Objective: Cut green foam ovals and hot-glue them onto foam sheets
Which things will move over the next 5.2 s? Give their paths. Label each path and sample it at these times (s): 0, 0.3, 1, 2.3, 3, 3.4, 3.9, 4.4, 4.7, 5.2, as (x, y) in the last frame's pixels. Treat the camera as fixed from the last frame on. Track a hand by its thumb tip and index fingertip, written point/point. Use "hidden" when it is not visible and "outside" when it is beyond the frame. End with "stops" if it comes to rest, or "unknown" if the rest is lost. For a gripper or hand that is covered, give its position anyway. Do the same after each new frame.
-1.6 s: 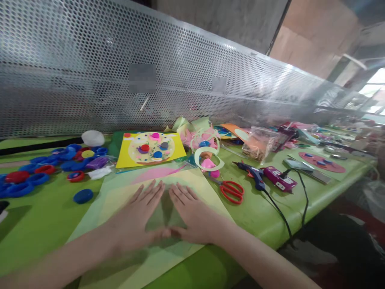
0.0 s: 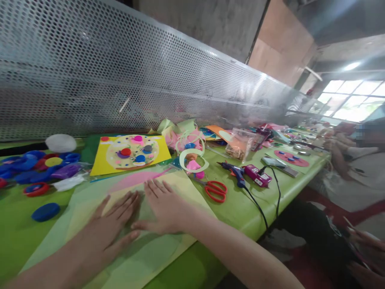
right hand: (134, 228)/(142, 187) (124, 238)/(138, 192) (119, 243)/(137, 195) (125, 248)/(138, 197) (159, 184)/(163, 165) (162, 185)/(165, 167) (140, 227)/(147, 191) (112, 243)/(122, 201) (110, 243)/(123, 201) (130, 233)/(142, 193)

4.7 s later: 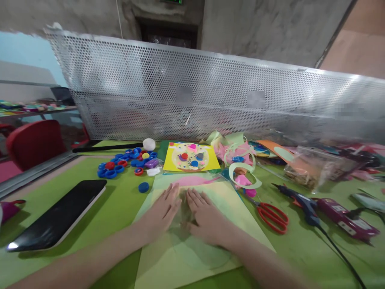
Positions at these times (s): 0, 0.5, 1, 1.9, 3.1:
left hand: (183, 200)/(180, 185) (195, 234)/(192, 200) unknown
right hand: (181, 221)/(186, 192) (193, 219)/(199, 190) (197, 226)/(199, 198) (199, 223)/(202, 194) (200, 225)/(204, 195)

